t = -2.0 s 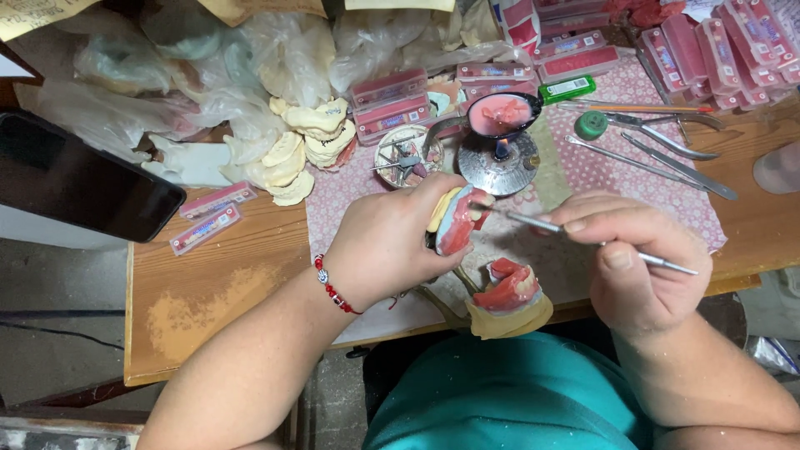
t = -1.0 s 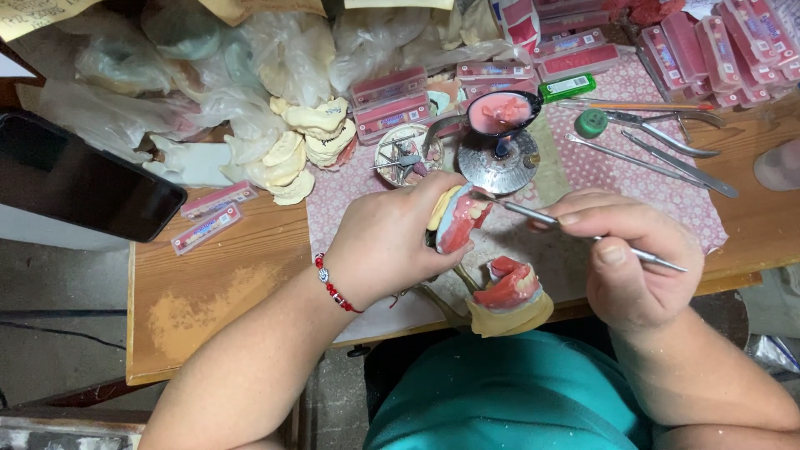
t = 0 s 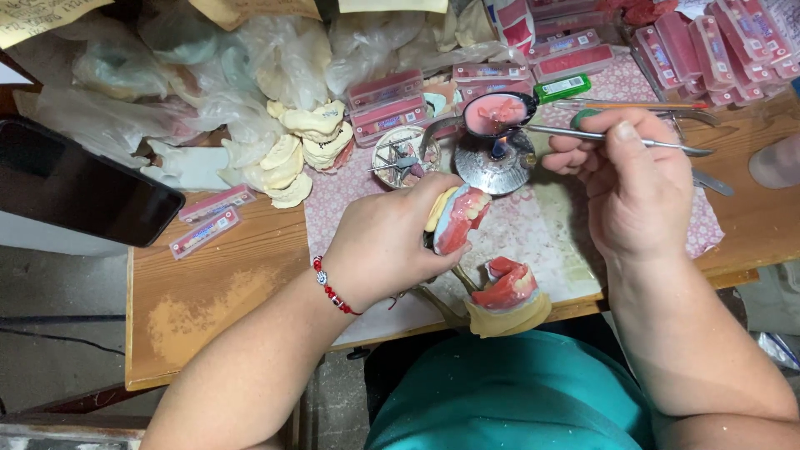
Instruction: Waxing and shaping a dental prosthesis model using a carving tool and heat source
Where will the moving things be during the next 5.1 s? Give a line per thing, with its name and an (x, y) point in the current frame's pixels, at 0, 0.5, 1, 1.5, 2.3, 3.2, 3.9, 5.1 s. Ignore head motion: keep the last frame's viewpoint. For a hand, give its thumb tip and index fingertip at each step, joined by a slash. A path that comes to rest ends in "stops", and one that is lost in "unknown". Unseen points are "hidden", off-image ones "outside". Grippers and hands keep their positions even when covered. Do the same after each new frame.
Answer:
metal wax carving tool: (610, 139) (600, 136) (604, 148) (605, 169) (572, 235) (576, 230) (589, 227) (577, 228)
right hand: (617, 122)/(587, 124) (613, 127)/(587, 125) (619, 139)/(594, 137) (630, 159)/(596, 162) (600, 246)/(569, 231) (603, 243)/(570, 224) (614, 238)/(583, 221) (601, 241)/(570, 220)

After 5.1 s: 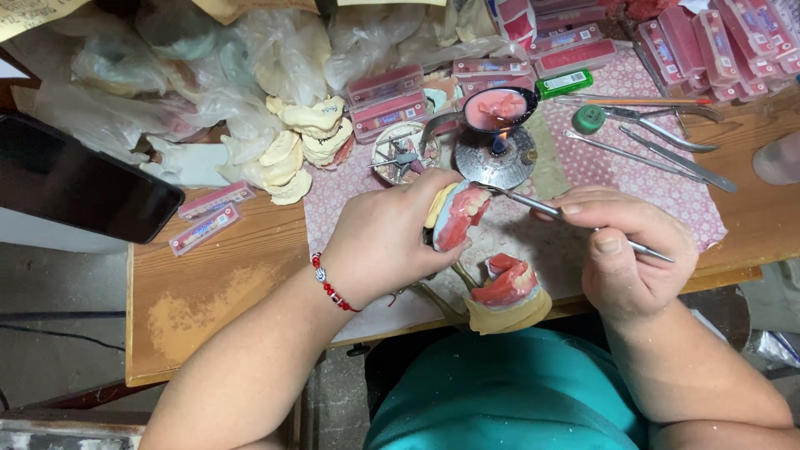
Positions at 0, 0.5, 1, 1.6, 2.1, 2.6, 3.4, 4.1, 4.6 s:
metal wax carving tool: (578, 222) (605, 204) (611, 132) (609, 130) (612, 154) (600, 150) (572, 249) (600, 130) (591, 193)
wax denture casts on hinged articulator: (461, 231) (461, 230) (452, 222) (390, 223) (383, 219) (390, 225) stops
left hand: (460, 247)/(452, 185) (459, 246)/(454, 183) (462, 236)/(443, 172) (404, 228)/(375, 174) (395, 222)/(362, 174) (401, 227)/(373, 177) stops
right hand: (602, 236)/(571, 214) (632, 218)/(605, 197) (617, 119)/(593, 120) (630, 121)/(602, 118) (643, 139)/(620, 147) (618, 137)/(596, 139) (603, 254)/(580, 245) (620, 118)/(592, 118) (633, 178)/(594, 181)

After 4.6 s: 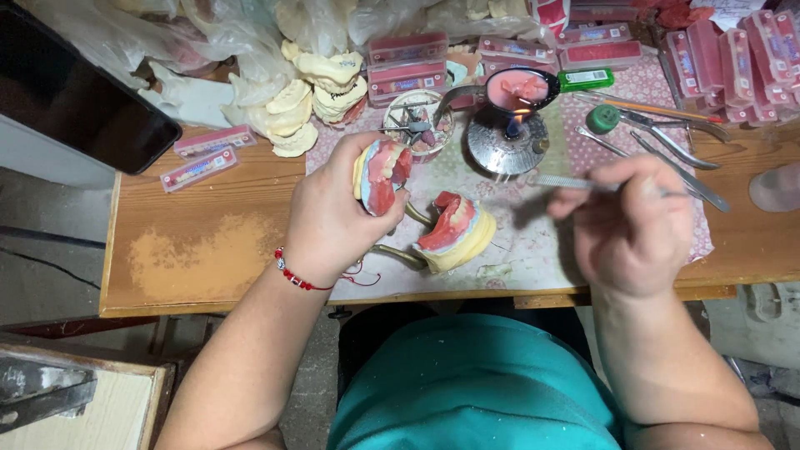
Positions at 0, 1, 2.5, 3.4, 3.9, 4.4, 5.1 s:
metal wax carving tool: (594, 186) (562, 234) (613, 119) (543, 204) (536, 211) (544, 201) (560, 203)
right hand: (637, 176)/(598, 176) (593, 237)/(570, 231) (652, 106)/(611, 108) (579, 187)/(556, 189) (568, 191)/(544, 200) (578, 180)/(555, 189) (587, 186)/(569, 184)

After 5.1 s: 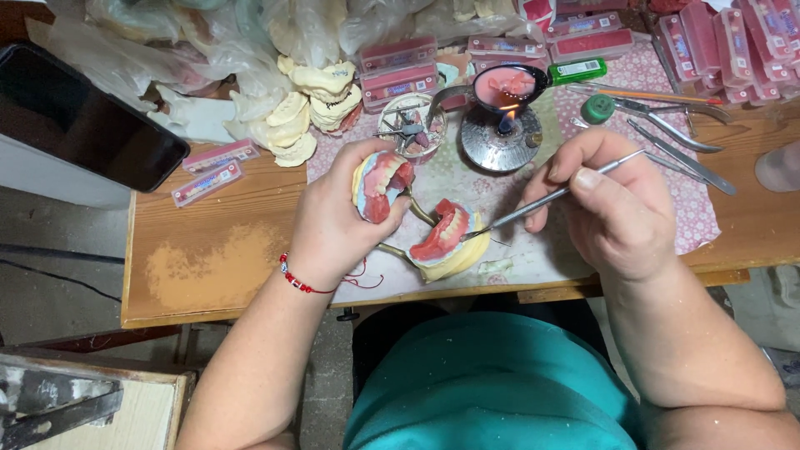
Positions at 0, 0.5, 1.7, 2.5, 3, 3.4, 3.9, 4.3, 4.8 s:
metal wax carving tool: (552, 196) (554, 205) (592, 134) (499, 272) (504, 271) (511, 262) (631, 120) (583, 122) (637, 195)
round metal alcohol burner: (500, 138) (500, 138) (500, 138) (500, 138) (500, 138) (500, 138) (500, 138) (505, 136) (520, 162)
right hand: (578, 178)/(561, 177) (573, 192)/(560, 189) (600, 120)/(574, 120) (540, 317)/(510, 291) (523, 315)/(499, 289) (538, 303)/(508, 280) (642, 112)/(634, 108) (594, 94)/(586, 113) (650, 172)/(629, 188)

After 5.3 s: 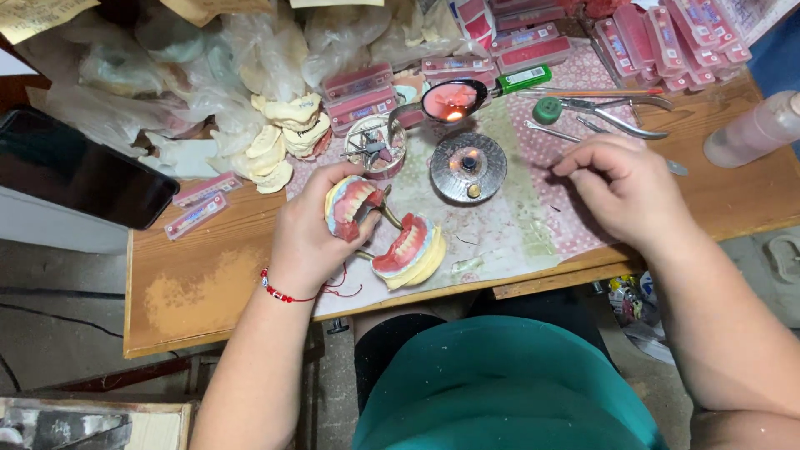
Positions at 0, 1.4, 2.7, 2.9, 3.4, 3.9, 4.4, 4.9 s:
metal wax carving tool: hidden (535, 181) (535, 181) (535, 181) (537, 145) (540, 104) (526, 110) (468, 189)
wax denture casts on hinged articulator: (361, 222) (385, 254) (385, 253) (388, 249) (389, 234) (407, 224) (401, 226) (403, 229)
left hand: (372, 220)/(358, 173) (373, 219)/(390, 197) (376, 218)/(390, 196) (381, 225)/(391, 198) (385, 222)/(375, 186) (399, 216)/(388, 175) (393, 222)/(394, 176) (399, 218)/(394, 179)
right hand: (574, 171)/(561, 173) (401, 295)/(412, 206) (400, 296)/(409, 210) (448, 266)/(446, 208) (573, 168)/(546, 160) (546, 98)/(525, 91) (548, 104)/(525, 101) (497, 189)/(477, 187)

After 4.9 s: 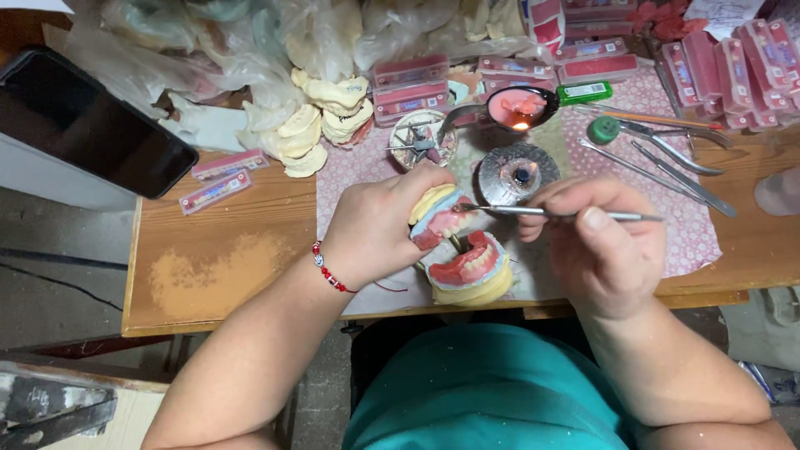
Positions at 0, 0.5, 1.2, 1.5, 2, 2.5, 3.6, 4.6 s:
metal wax carving tool: (559, 214) (550, 227) (549, 219) (569, 217) (554, 230) (557, 228) (616, 138) (544, 227)
left hand: (447, 225)/(448, 184) (444, 229)/(450, 184) (456, 231)/(450, 189) (451, 228)/(450, 188) (448, 226)/(450, 187) (445, 229)/(454, 182) (441, 231)/(447, 188) (457, 240)/(458, 190)
right hand: (583, 216)/(555, 209) (569, 232)/(544, 221) (563, 215)/(535, 212) (591, 210)/(559, 213) (576, 234)/(550, 228) (581, 231)/(550, 227) (626, 128)/(606, 124) (577, 224)/(549, 218)

